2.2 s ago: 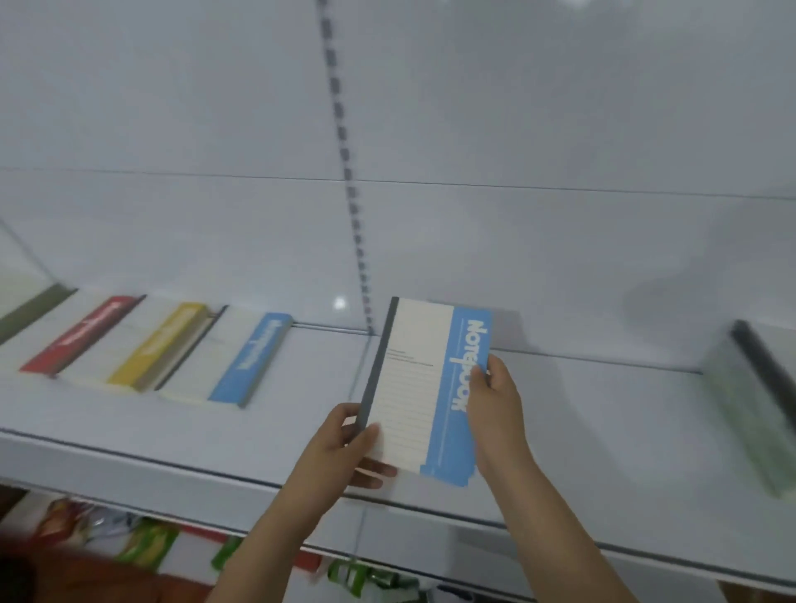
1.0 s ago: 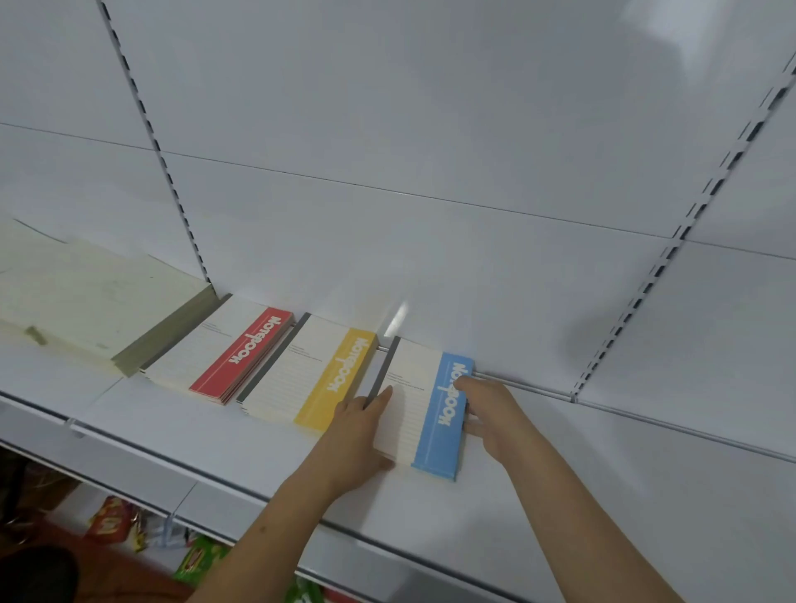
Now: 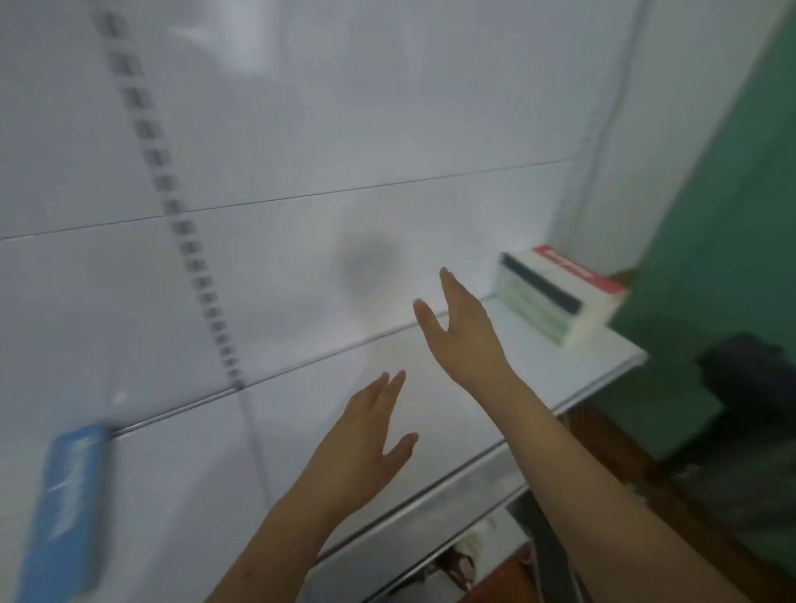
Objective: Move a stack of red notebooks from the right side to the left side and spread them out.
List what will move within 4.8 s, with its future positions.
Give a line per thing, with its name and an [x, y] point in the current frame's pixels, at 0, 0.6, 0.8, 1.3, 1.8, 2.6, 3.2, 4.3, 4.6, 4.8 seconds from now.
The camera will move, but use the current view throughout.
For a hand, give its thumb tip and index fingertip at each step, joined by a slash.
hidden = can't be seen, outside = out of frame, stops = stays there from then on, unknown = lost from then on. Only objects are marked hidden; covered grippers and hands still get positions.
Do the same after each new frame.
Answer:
red-striped notebooks: [562, 274] [582, 271] [556, 280] [529, 305] [480, 328] outside outside outside stops
left hand: [421, 425]/[401, 360] [575, 324]/[551, 306] [550, 288]/[555, 290] [514, 297]/[514, 294] [476, 333]/[467, 327] outside outside outside outside outside/[105, 568]
right hand: [417, 300]/[444, 266] [571, 305]/[573, 289] [562, 323]/[552, 308] [559, 327]/[570, 305] [519, 286]/[497, 291] outside outside outside outside [73, 467]/[218, 373]

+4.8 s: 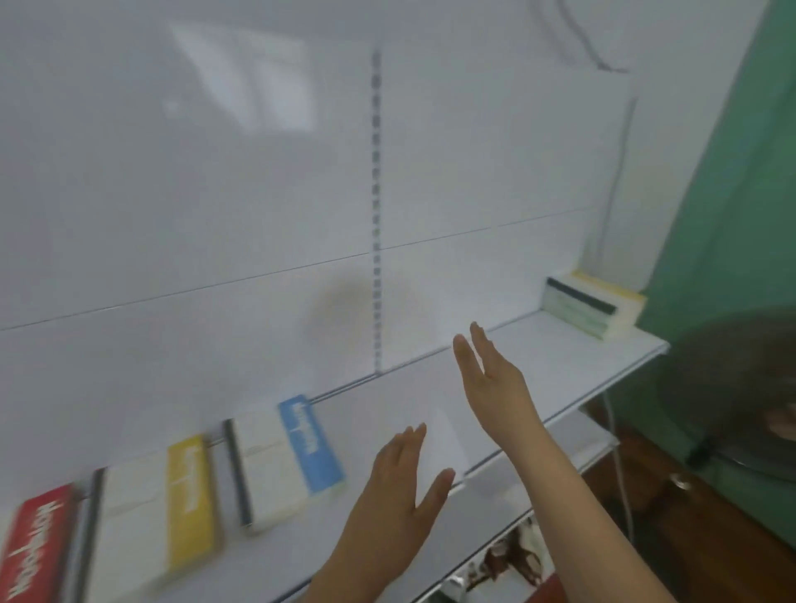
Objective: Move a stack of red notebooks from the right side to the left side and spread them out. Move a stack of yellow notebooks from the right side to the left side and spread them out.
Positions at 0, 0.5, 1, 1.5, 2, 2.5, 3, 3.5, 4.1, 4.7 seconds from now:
yellow-striped notebooks: [597, 291] [597, 291] [597, 291] [591, 295] [558, 303] [569, 305] [529, 347] [369, 437] [166, 507] [172, 511]
left hand: [449, 467]/[422, 413] [686, 427]/[632, 389] [652, 353]/[624, 332] [598, 319]/[579, 304] [560, 300]/[559, 295] [558, 295]/[569, 301] [537, 340]/[526, 335] [378, 479]/[374, 473] [150, 582]/[73, 550] [154, 567]/[100, 506]
right hand: [457, 336]/[472, 314] [683, 328]/[689, 305] [654, 282]/[664, 267] [601, 303]/[604, 297] [620, 292]/[611, 286] [606, 303]/[590, 297] [543, 307]/[534, 289] [385, 389]/[378, 386] [212, 444]/[201, 459] [161, 458]/[205, 425]

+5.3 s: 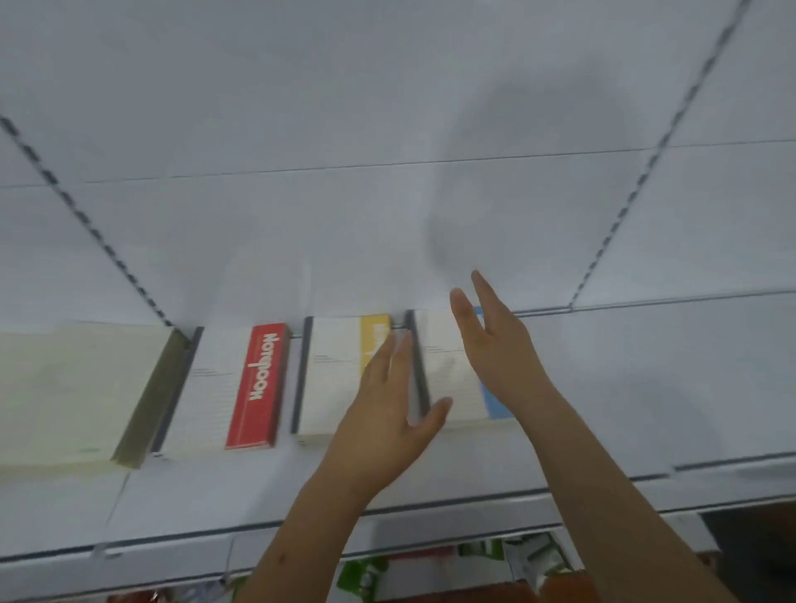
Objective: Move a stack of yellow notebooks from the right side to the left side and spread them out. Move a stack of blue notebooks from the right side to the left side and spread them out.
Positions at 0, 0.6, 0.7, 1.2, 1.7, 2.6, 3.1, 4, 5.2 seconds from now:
blue-striped notebooks: outside outside outside outside outside outside [761, 378] [457, 364] [456, 364]
left hand: [450, 394]/[405, 323] outside outside outside outside outside outside/[792, 365] [434, 413]/[411, 376] [655, 411]/[614, 348]
right hand: [456, 288]/[474, 263] outside outside outside outside outside outside [500, 334]/[489, 325] [672, 314]/[663, 301]

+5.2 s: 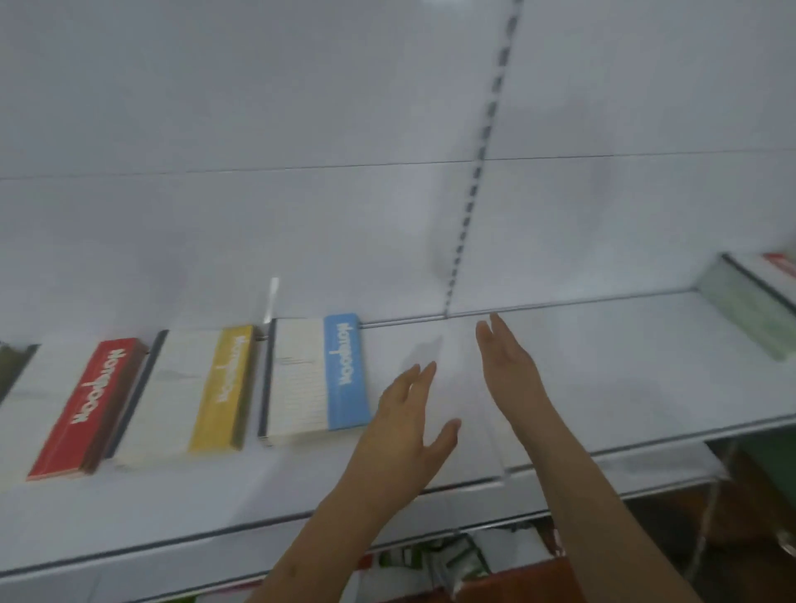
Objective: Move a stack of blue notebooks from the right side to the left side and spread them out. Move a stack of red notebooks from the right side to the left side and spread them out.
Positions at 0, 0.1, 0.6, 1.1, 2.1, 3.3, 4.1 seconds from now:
red-striped notebooks: [771, 276] [771, 276] [771, 276] [783, 291] [680, 324] [535, 366] [171, 461]
left hand: [458, 415]/[431, 354] [519, 428]/[496, 364] outside outside [722, 286]/[717, 291] [595, 435]/[582, 423] outside/[28, 579]
right hand: [482, 319]/[492, 306] [546, 318]/[548, 305] outside outside [782, 324]/outside [640, 324]/[624, 341] [194, 404]/[187, 419]

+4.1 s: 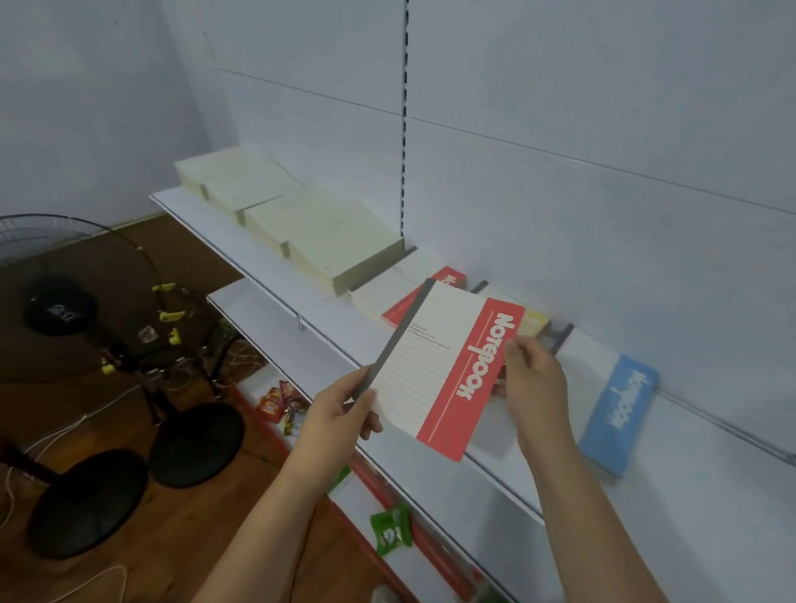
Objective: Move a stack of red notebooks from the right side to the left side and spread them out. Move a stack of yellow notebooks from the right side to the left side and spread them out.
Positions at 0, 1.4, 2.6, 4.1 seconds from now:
red-striped notebooks: [445, 367] [404, 287] hidden hidden
left hand: [370, 390]/[379, 362] [392, 297]/[398, 217] unknown
right hand: [506, 338]/[493, 345] [427, 225]/[475, 239] unknown

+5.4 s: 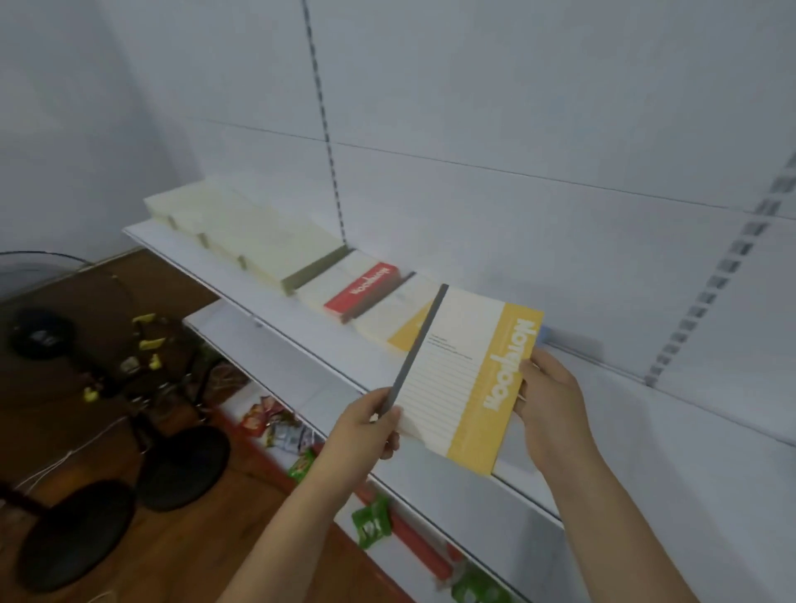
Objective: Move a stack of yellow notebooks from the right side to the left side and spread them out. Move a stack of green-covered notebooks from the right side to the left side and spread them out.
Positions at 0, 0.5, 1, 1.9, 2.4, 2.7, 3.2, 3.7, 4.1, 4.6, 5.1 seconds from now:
yellow-striped notebooks: [463, 375] [405, 302] [411, 316] [413, 316] [413, 316] [413, 316] hidden hidden hidden hidden hidden
left hand: [396, 412]/[411, 396] [365, 325]/[360, 282] [374, 336]/[397, 291] [366, 305]/[381, 265] [468, 407]/[509, 368] outside/[743, 560] outside outside outside outside outside
right hand: [518, 367]/[500, 363] [433, 298]/[425, 292] [421, 273]/[438, 292] [439, 252]/[460, 266] [525, 290]/[591, 281] outside unknown

